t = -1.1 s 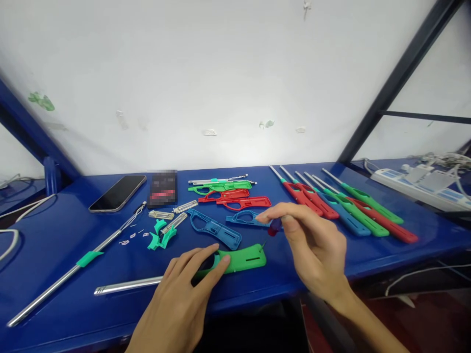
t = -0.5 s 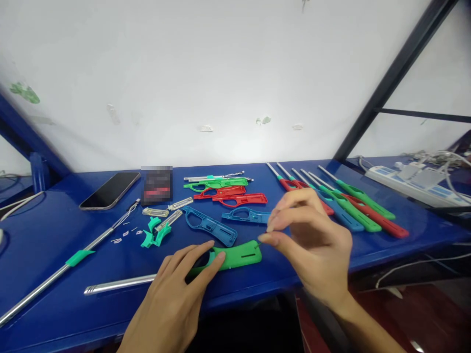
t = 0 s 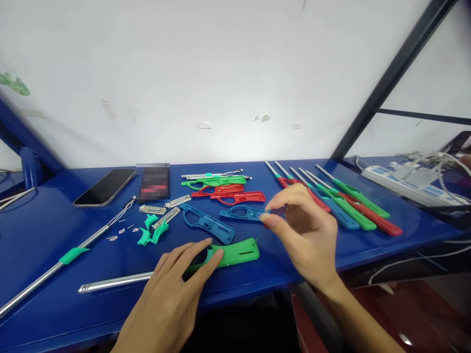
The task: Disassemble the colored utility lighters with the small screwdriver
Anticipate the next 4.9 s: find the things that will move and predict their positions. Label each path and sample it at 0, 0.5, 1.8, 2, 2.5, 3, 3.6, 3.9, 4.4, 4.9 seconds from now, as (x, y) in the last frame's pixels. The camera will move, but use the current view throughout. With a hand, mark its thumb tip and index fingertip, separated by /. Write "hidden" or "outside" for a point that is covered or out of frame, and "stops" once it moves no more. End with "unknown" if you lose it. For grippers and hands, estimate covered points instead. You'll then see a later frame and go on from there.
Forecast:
left hand: (189, 273)/(224, 251) (185, 275)/(224, 253) (183, 275)/(223, 252) (183, 278)/(224, 252) (185, 276)/(225, 251) (182, 278)/(224, 252) (182, 277)/(223, 253) (183, 277)/(223, 253) (179, 282)/(226, 257) (183, 290)/(226, 257)
right hand: (260, 215)/(266, 210) (268, 217)/(262, 222) (272, 212)/(274, 211) (279, 210)/(271, 205) (268, 224)/(269, 220) (275, 214)/(275, 215) (259, 240)/(254, 245) (253, 240)/(255, 249) (254, 232)/(260, 241) (139, 223)/(148, 221)

